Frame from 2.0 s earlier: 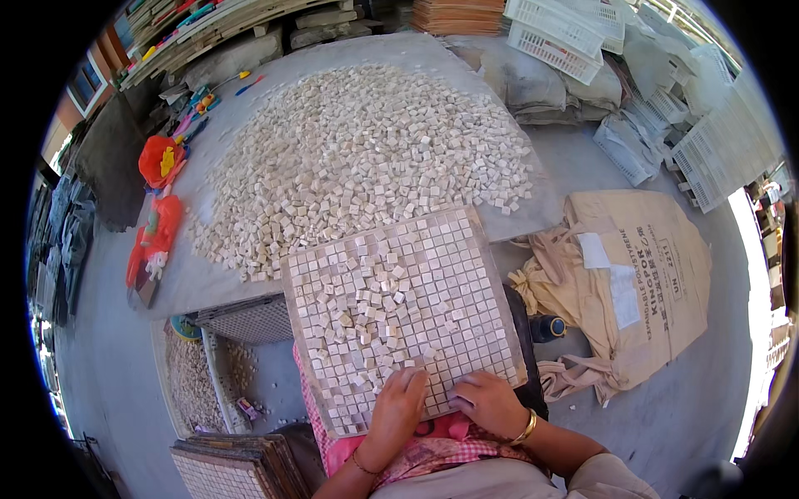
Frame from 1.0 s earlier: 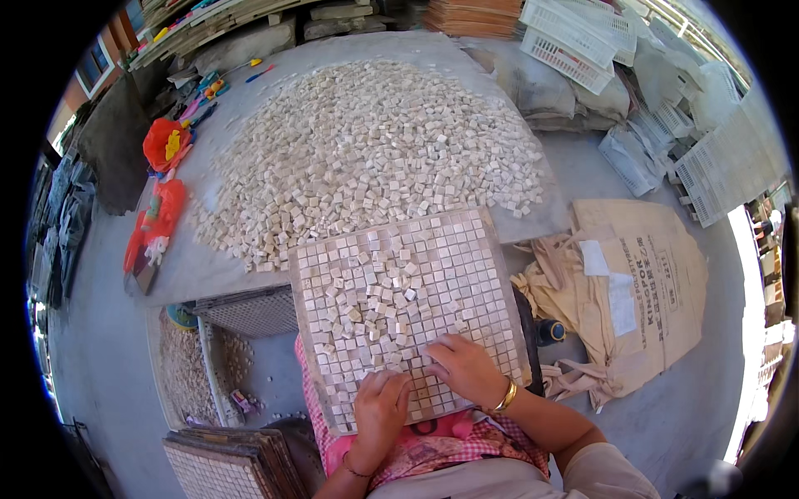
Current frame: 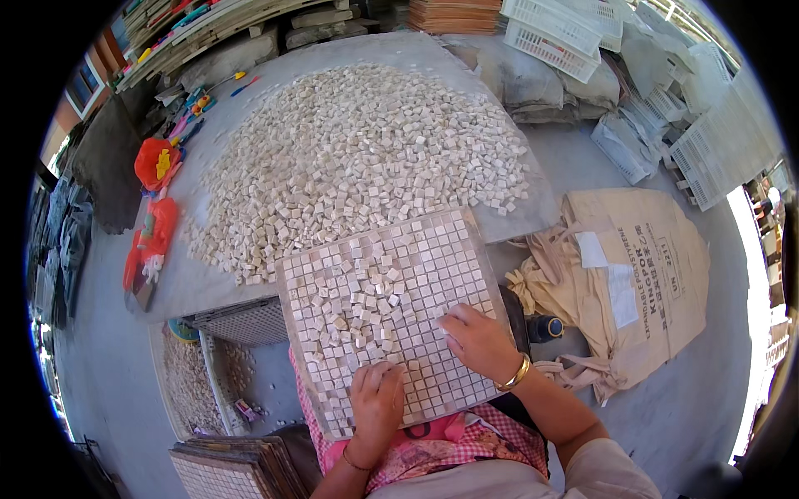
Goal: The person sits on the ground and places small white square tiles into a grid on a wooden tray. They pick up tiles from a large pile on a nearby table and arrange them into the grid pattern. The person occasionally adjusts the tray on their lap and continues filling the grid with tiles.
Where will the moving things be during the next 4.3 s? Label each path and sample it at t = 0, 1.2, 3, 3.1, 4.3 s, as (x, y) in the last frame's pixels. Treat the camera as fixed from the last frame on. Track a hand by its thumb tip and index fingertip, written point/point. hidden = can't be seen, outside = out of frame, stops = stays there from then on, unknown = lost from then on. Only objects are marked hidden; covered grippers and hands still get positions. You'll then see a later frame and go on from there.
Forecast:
left hand: (400, 378)/(400, 369) (420, 396)/(438, 386) (387, 405)/(390, 391) (388, 405)/(390, 391) (422, 381)/(421, 374)
right hand: (449, 337)/(444, 322) (449, 403)/(443, 389) (455, 409)/(456, 387) (455, 405)/(456, 383) (425, 263)/(424, 252)

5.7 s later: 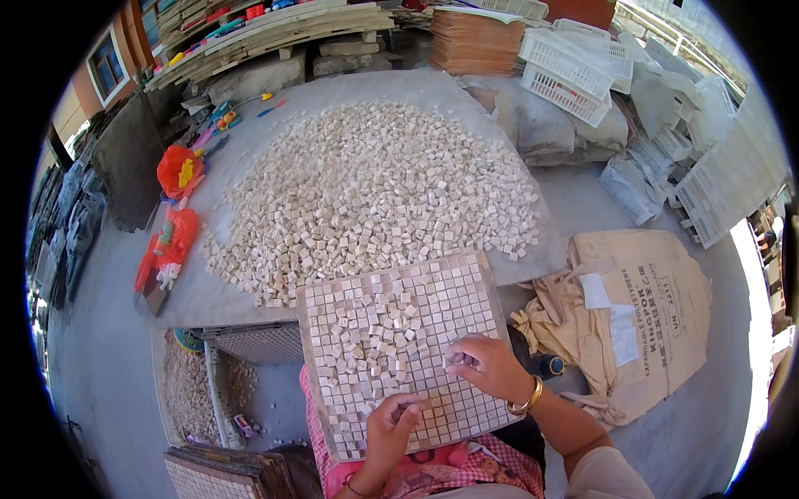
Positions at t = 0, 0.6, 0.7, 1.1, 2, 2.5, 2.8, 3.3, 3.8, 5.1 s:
left hand: (418, 405)/(420, 399) (219, 397)/(223, 396) (181, 399)/(176, 391) (247, 422)/(244, 414) (327, 428)/(330, 422) (331, 427)/(335, 422) (329, 428)/(334, 423) (333, 428)/(339, 423) (331, 432)/(336, 426) (400, 441)/(400, 434)
right hand: (449, 374)/(451, 361) (468, 334)/(468, 328) (462, 336)/(461, 330) (457, 335)/(460, 330) (432, 402)/(435, 397) (434, 354)/(433, 343) (435, 349)/(436, 345) (437, 355)/(435, 350) (424, 354)/(423, 343) (435, 437)/(435, 431)

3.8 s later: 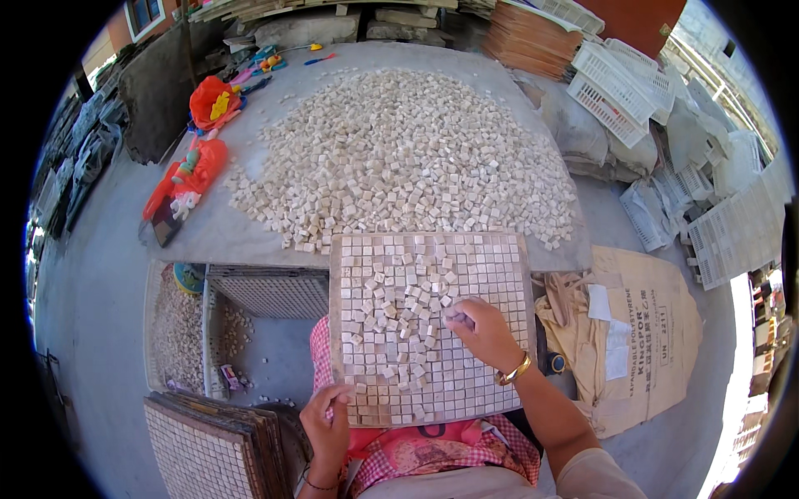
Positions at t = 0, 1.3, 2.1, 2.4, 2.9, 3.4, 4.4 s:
left hand: (342, 395)/(348, 389) (413, 412)/(412, 404) (420, 423)/(419, 411) (419, 427)/(420, 416) (413, 425)/(414, 418) (407, 392)/(405, 381) (369, 429)/(364, 416)
right hand: (452, 323)/(452, 313) (449, 411)/(449, 405) (444, 425)/(444, 417) (446, 418)/(450, 409) (433, 402)/(433, 391) (438, 390)/(432, 380) (401, 416)/(400, 411)

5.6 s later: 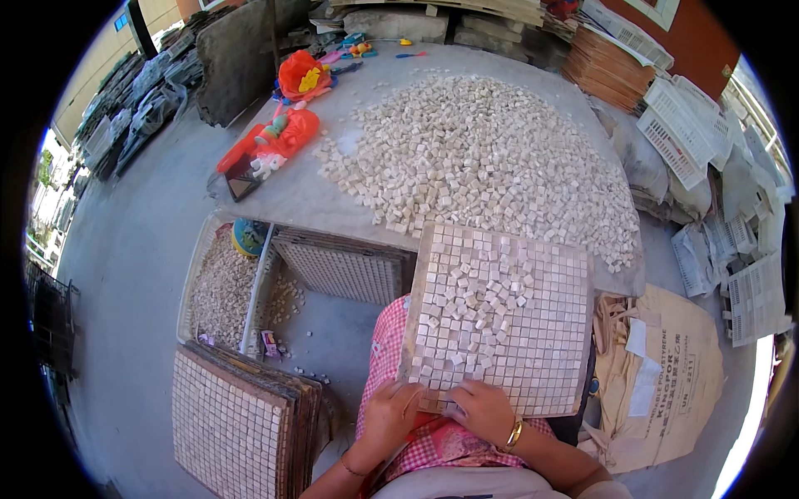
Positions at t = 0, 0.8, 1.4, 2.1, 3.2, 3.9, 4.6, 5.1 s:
left hand: (420, 399)/(422, 392) (413, 403)/(415, 395) (414, 397)/(414, 391) (421, 411)/(419, 405) (402, 403)/(398, 396) (406, 369)/(407, 359) (427, 374)/(429, 366) (435, 381)/(448, 363)
right hand: (448, 410)/(455, 398) (452, 404)/(454, 398) (439, 401)/(432, 388) (424, 394)/(428, 391) (428, 411)/(425, 407) (441, 368)/(444, 363) (451, 372)/(456, 362) (481, 358)/(484, 347)

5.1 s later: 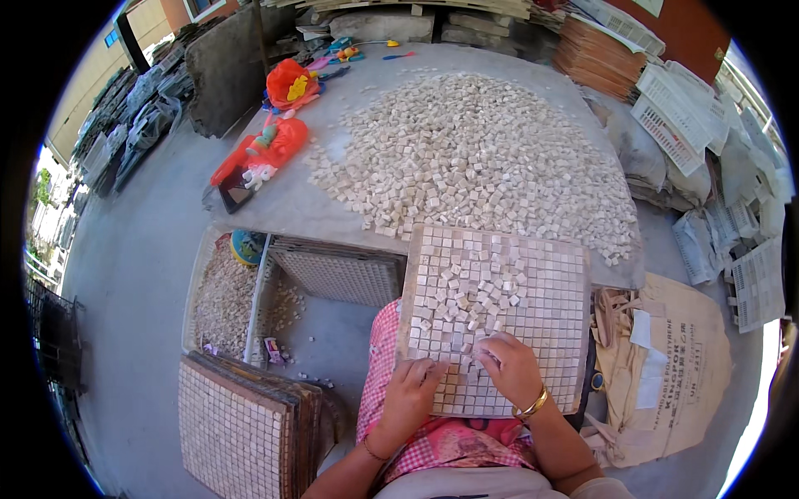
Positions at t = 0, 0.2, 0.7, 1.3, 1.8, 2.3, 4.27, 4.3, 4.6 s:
left hand: (431, 382)/(443, 365) (430, 387)/(446, 368) (431, 388)/(443, 368) (217, 332)/(224, 321) (441, 371)/(444, 361) (444, 353)/(445, 340) (397, 371)/(398, 361) (400, 370)/(401, 361) (436, 369)/(438, 362)
right hand: (476, 359)/(479, 347) (468, 367)/(471, 354) (478, 366)/(470, 365) (476, 387)/(476, 370) (474, 380)/(476, 371) (480, 365)/(484, 355) (464, 345)/(468, 343) (468, 343)/(472, 342) (501, 356)/(506, 346)

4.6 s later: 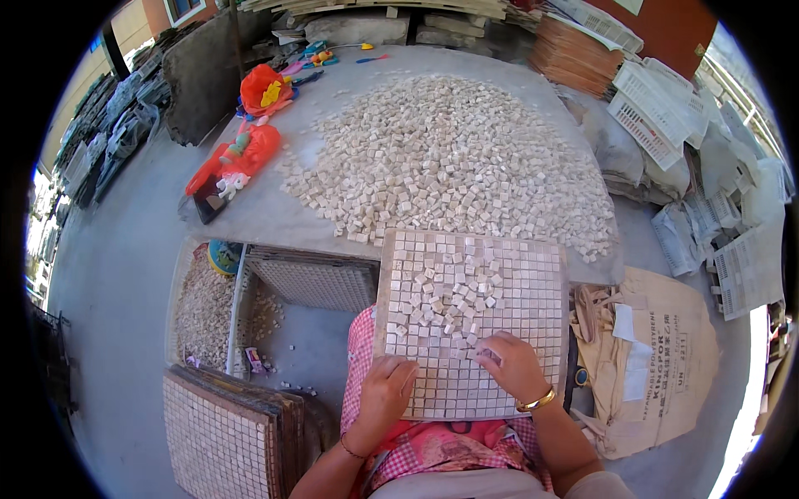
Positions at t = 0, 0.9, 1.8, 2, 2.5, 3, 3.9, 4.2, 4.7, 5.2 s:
left hand: (414, 374)/(416, 366) (371, 386)/(368, 378) (381, 384)/(383, 376) (399, 398)/(394, 372) (406, 403)/(395, 369) (372, 390)/(370, 371) (384, 383)/(389, 355) (411, 392)/(391, 355) (409, 380)/(426, 366) (353, 378)/(362, 368)
right hand: (479, 358)/(483, 347) (417, 379)/(420, 366) (485, 338)/(488, 333) (492, 347)/(495, 343) (464, 350)/(466, 338) (409, 359)/(412, 358) (450, 342)/(450, 336) (444, 349)/(439, 341) (436, 382)/(433, 365) (473, 377)/(475, 371)

